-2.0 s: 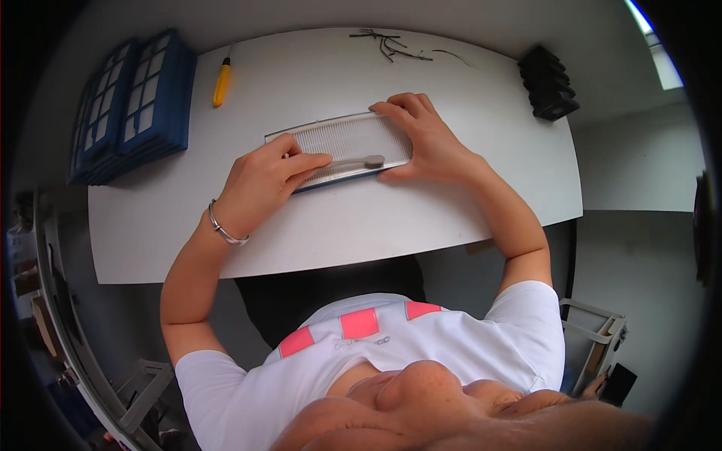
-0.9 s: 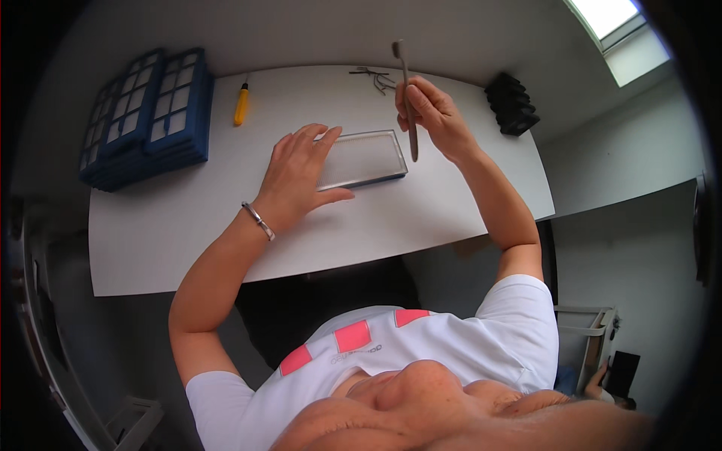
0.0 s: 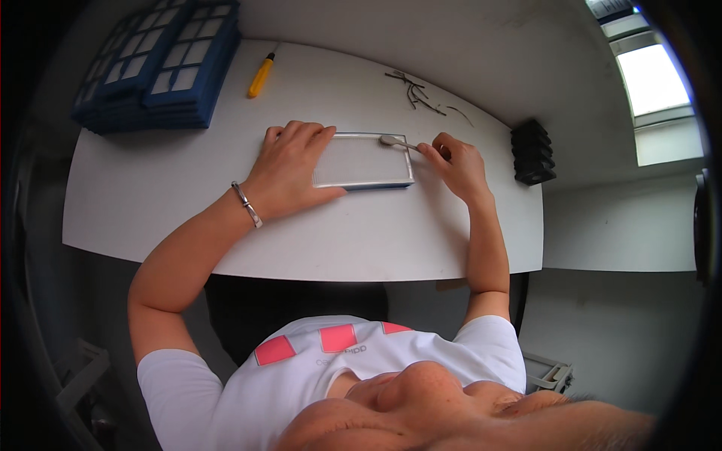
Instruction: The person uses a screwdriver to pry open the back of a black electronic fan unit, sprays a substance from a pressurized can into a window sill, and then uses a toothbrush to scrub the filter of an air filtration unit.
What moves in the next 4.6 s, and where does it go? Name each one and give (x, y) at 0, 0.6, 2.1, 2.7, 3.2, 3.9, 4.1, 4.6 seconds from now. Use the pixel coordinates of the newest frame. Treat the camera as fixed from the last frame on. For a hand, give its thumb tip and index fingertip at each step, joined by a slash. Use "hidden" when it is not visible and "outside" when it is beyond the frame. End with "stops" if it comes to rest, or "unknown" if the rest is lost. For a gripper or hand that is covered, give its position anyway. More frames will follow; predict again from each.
gray toothbrush: (419, 149) (401, 153) (392, 173) (434, 153) (434, 146) (418, 151) (419, 154) (423, 161)
left hand: (334, 193)/(329, 129) (335, 196)/(344, 120) (327, 198)/(349, 123) (319, 198)/(342, 121) (320, 197)/(340, 119) (324, 198)/(349, 125) stops
right hand: (418, 146)/(434, 156) (408, 155)/(417, 157) (402, 173)/(416, 173) (443, 154)/(455, 157) (440, 150)/(452, 153) (421, 155)/(433, 159) (424, 156)/(435, 158) (428, 162)/(439, 163)

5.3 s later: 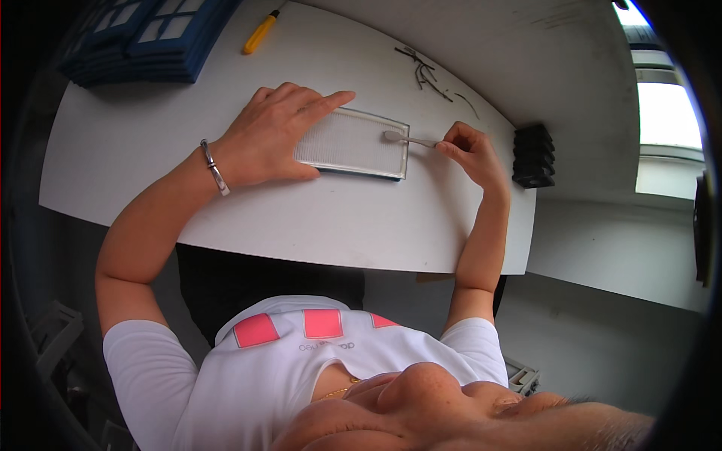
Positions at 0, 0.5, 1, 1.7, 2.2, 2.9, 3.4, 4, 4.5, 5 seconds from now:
gray toothbrush: (426, 142) (434, 135) (417, 166) (436, 158) (439, 153) (400, 149) (377, 165) (358, 157) (357, 155) (349, 142)
white pleated filter with blue frame: (345, 141) (348, 141) (347, 143) (350, 143) (349, 143) (350, 140) (368, 143) (354, 158) (354, 155) (350, 152)
left hand: (306, 171)/(347, 95) (306, 171)/(350, 95) (304, 171)/(349, 97) (305, 171)/(350, 103) (300, 168)/(349, 103) (290, 178)/(337, 95) (309, 179)/(359, 105) (303, 175)/(362, 100) (301, 171)/(359, 96) (301, 171)/(358, 93)
right hand: (437, 142)/(448, 146) (440, 141)/(451, 145) (426, 166)/(440, 165) (442, 159)/(452, 159) (443, 154)/(453, 154) (408, 155)/(422, 157) (389, 169)/(397, 167) (380, 164)/(365, 152) (378, 162)/(365, 151) (371, 153)/(359, 139)

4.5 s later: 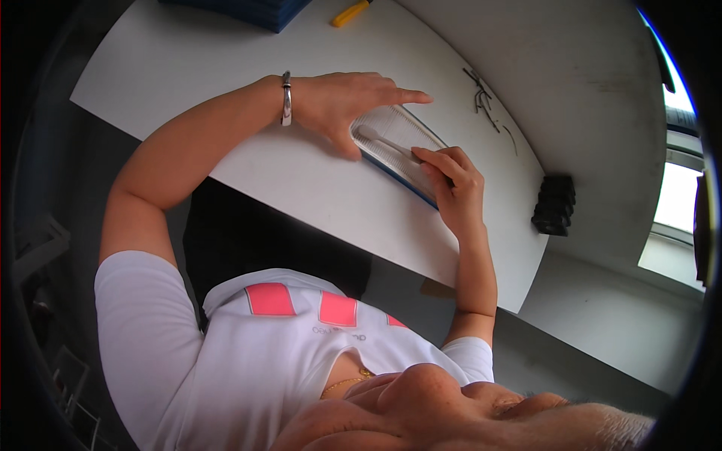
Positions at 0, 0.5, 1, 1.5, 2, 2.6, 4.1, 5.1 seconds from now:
gray toothbrush: (407, 152) (404, 139) (406, 153) (418, 149) (430, 154) (434, 161) (440, 163) (406, 167)
right hand: (424, 166)/(416, 151) (420, 155)/(414, 139) (421, 168)/(413, 152) (432, 164)/(425, 147) (444, 170)/(436, 155) (447, 176)/(440, 162) (451, 174)/(444, 164) (420, 178)/(413, 163)

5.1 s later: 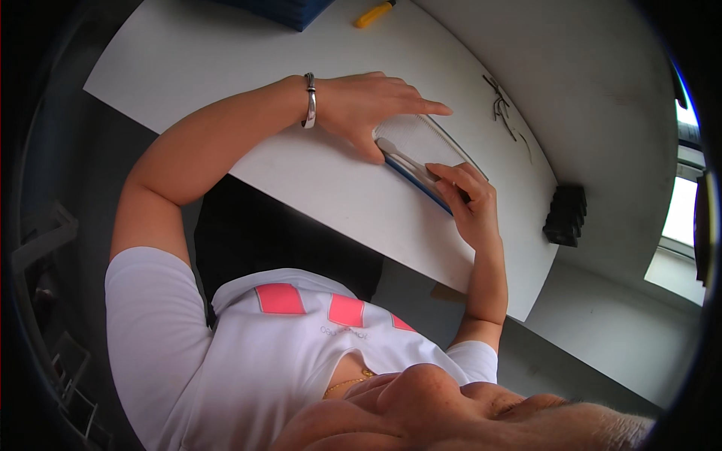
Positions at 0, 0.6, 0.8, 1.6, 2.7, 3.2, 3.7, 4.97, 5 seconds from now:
gray toothbrush: (424, 171) (436, 175) (465, 186) (464, 185) (463, 169) (469, 167) (462, 165) (483, 179) (482, 180)
left hand: (372, 155)/(445, 113) (372, 153)/(438, 111) (372, 154)/(438, 108) (371, 153)/(433, 105) (370, 153)/(428, 109) stops
right hand: (438, 183)/(431, 168) (450, 186)/(444, 173) (476, 195)/(469, 185) (474, 195)/(467, 183) (475, 184)/(469, 172) (478, 181)/(472, 170) (468, 178)/(463, 166) (492, 191)/(486, 180) (492, 192)/(486, 181)

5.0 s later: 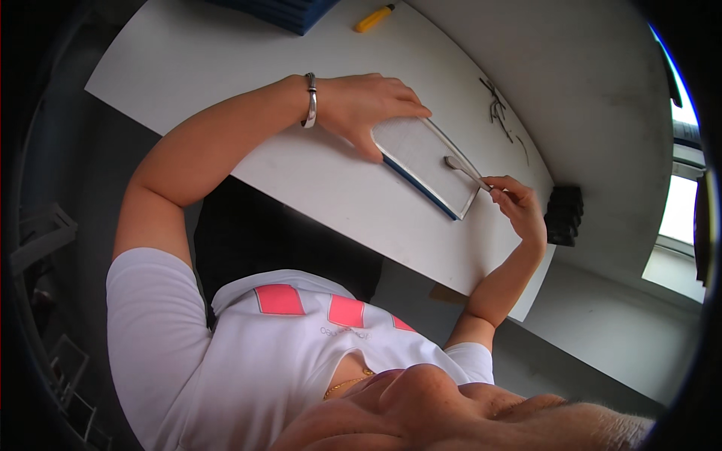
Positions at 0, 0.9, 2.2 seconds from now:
gray toothbrush: (478, 180) (437, 167) (452, 166)
right hand: (489, 192)/(483, 182) (451, 180)/(445, 165) (463, 178)/(458, 164)

